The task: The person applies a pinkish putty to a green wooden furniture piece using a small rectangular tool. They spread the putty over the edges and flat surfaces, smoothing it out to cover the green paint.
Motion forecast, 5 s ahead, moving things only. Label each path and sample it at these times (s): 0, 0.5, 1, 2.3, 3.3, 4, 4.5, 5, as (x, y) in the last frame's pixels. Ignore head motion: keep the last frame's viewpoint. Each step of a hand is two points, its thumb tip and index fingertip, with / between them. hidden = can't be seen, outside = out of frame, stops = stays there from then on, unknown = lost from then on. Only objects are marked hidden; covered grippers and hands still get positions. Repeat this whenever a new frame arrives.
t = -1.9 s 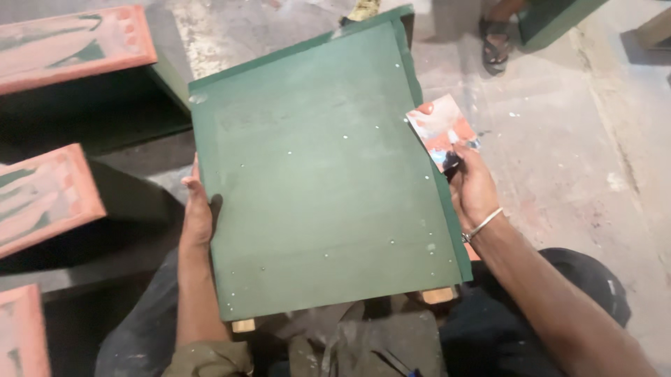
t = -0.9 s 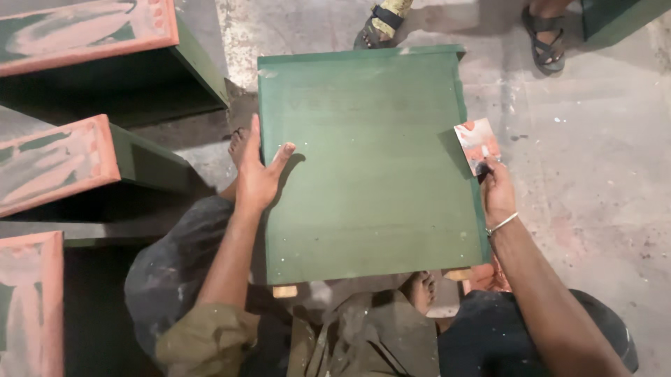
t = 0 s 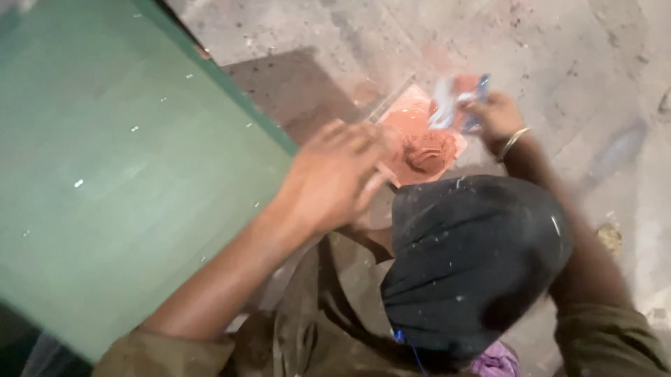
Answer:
small rectangular putty scraper: (459, 103) (414, 123) (406, 131) (388, 138) (118, 14) (147, 8) outside outside
left hand: (387, 177)/(389, 133) (370, 120)/(367, 88) (370, 119)/(363, 89) (370, 113)/(364, 84) (62, 29)/outside (63, 21)/outside (64, 22)/outside (69, 27)/outside
right hand: (466, 114)/(467, 106) (412, 124)/(414, 119) (404, 147)/(402, 141) (392, 149)/(392, 146) (173, 29)/(121, 17) outside outside outside

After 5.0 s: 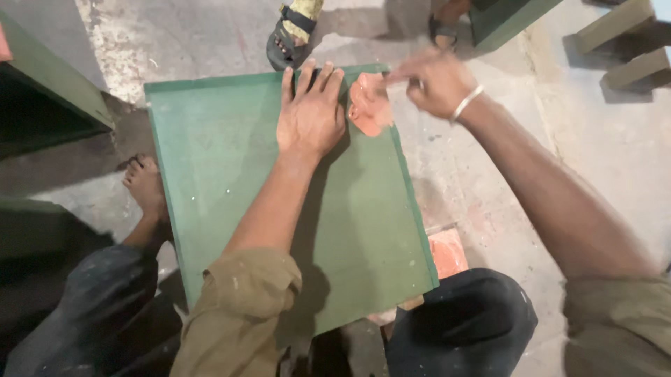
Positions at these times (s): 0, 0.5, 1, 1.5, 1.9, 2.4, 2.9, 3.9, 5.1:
small rectangular putty scraper: (388, 81) (381, 70) (376, 69) (382, 102) (398, 116) (412, 188) (418, 198) (403, 182) (410, 192)
left hand: (337, 104)/(337, 71) (337, 105)/(338, 72) (336, 103)/(337, 68) (330, 97)/(330, 66) (330, 100)/(332, 65) (331, 95)/(333, 64) (329, 96)/(333, 64) (324, 100)/(327, 67) (340, 119)/(337, 84)
right hand: (417, 85)/(392, 78) (406, 79)/(380, 71) (392, 76)/(374, 67) (410, 118)/(383, 102) (429, 128)/(408, 113) (435, 191)/(407, 180) (438, 206)/(430, 185) (421, 184)/(414, 166) (436, 205)/(407, 192)

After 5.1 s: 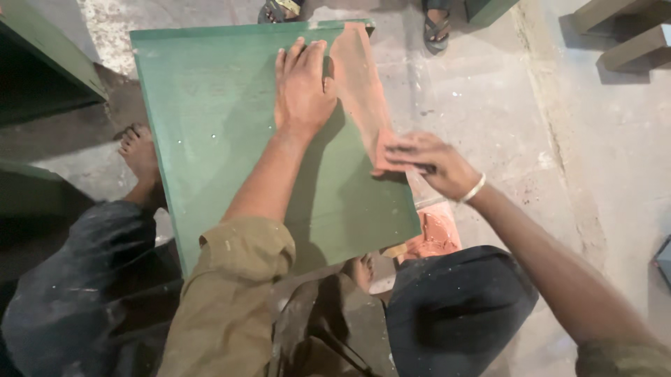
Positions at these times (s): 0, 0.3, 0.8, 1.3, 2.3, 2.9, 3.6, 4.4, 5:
small rectangular putty scraper: (394, 155) (413, 177) (412, 236) (421, 208) (410, 199) (402, 182) (390, 177) (395, 39) (376, 22)
left hand: (327, 80)/(324, 43) (331, 85)/(333, 52) (332, 87)/(333, 60) (331, 93)/(330, 63) (355, 127)/(359, 97) (359, 139)/(365, 103) (353, 130)/(359, 97) (341, 62)/(337, 29) (349, 52)/(345, 27)
right hand: (420, 168)/(390, 153) (430, 183)/(410, 167) (430, 251)/(408, 227) (433, 232)/(411, 209) (427, 211)/(407, 189) (406, 182)/(393, 169) (396, 179)/(391, 169) (415, 61)/(401, 34) (398, 33)/(371, 21)

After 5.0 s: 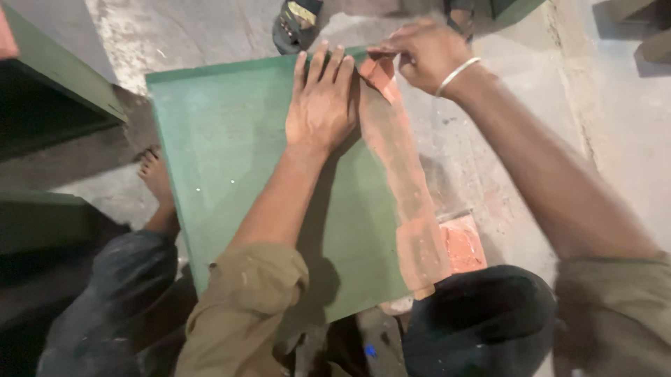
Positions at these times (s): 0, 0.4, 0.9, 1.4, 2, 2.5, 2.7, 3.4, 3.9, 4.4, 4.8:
small rectangular putty scraper: (382, 51) (399, 140) (390, 64) (393, 63) (383, 70) (410, 155) (406, 167) (421, 233) (425, 225) (423, 220) (454, 260)
left hand: (353, 86)/(347, 59) (352, 100)/(346, 62) (358, 93)/(352, 60) (350, 92)/(346, 56) (348, 91)/(342, 57) (339, 79)/(332, 45) (336, 79)/(333, 45) (356, 113)/(353, 75) (351, 111)/(348, 78) (355, 115)/(354, 82) (346, 114)/(350, 87)
right hand: (406, 62)/(376, 51) (439, 141)/(411, 138) (408, 79)/(395, 72) (415, 90)/(394, 67) (394, 77)/(383, 70) (439, 169)/(409, 156) (430, 176)/(407, 151) (428, 241)/(411, 226) (447, 242)/(425, 215) (421, 225)/(418, 203) (467, 276)/(458, 247)

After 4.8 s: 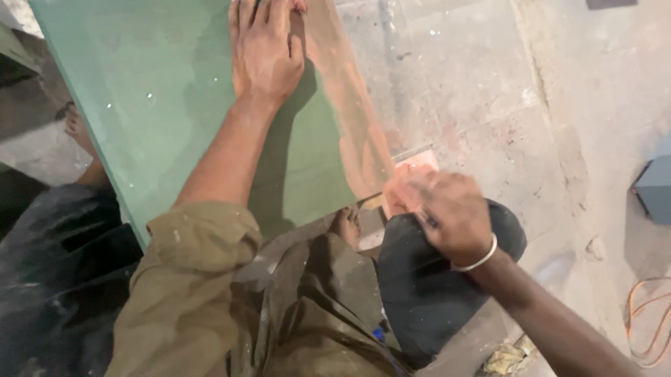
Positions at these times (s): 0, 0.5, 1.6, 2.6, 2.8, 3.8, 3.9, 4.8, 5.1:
small rectangular putty scraper: (407, 194) (405, 190) (398, 189) outside outside (329, 3) (289, 20) (323, 31) (172, 99)
left hand: (290, 39)/(291, 3) (293, 40)/(293, 10) (286, 30)/outside (270, 23)/outside (259, 17)/outside (138, 42)/outside (134, 41)/outside (83, 53)/(88, 15) (17, 48)/(50, 17)
right hand: (420, 209)/(411, 180) (419, 203)/(411, 179) (430, 206)/(414, 174) outside outside (331, 8)/(345, 15) (290, 35)/(285, 22) (317, 48)/(327, 42) (196, 126)/(200, 123)

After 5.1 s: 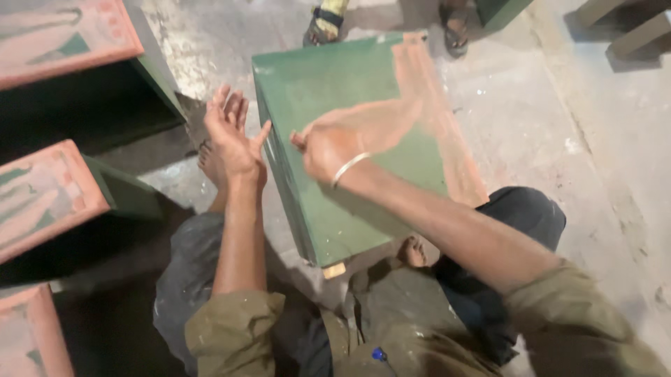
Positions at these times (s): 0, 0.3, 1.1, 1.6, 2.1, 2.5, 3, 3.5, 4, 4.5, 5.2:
small rectangular putty scraper: (300, 140) (329, 102) (297, 112) (392, 125) (320, 172) (356, 91) (314, 171) (358, 186) (366, 182) (327, 278) (363, 167)
left hand: (213, 108)/(225, 87) (216, 117)/(230, 99) (214, 105)/(230, 88) (247, 95)/(259, 82) (248, 99)/(250, 81) (251, 102)/(247, 84) (200, 98)/(226, 88) (230, 148)/(253, 128) (220, 158)/(249, 128) (223, 152)/(250, 124) (236, 153)/(257, 126)
right hand: (317, 160)/(316, 158) (325, 126)/(317, 113) (295, 134)/(305, 128) (410, 132)/(390, 115) (352, 158)/(339, 149) (354, 86)/(368, 99) (326, 181)/(306, 167) (383, 197)/(350, 181) (383, 195)/(362, 174) (344, 276)/(321, 258) (381, 185)/(370, 165)

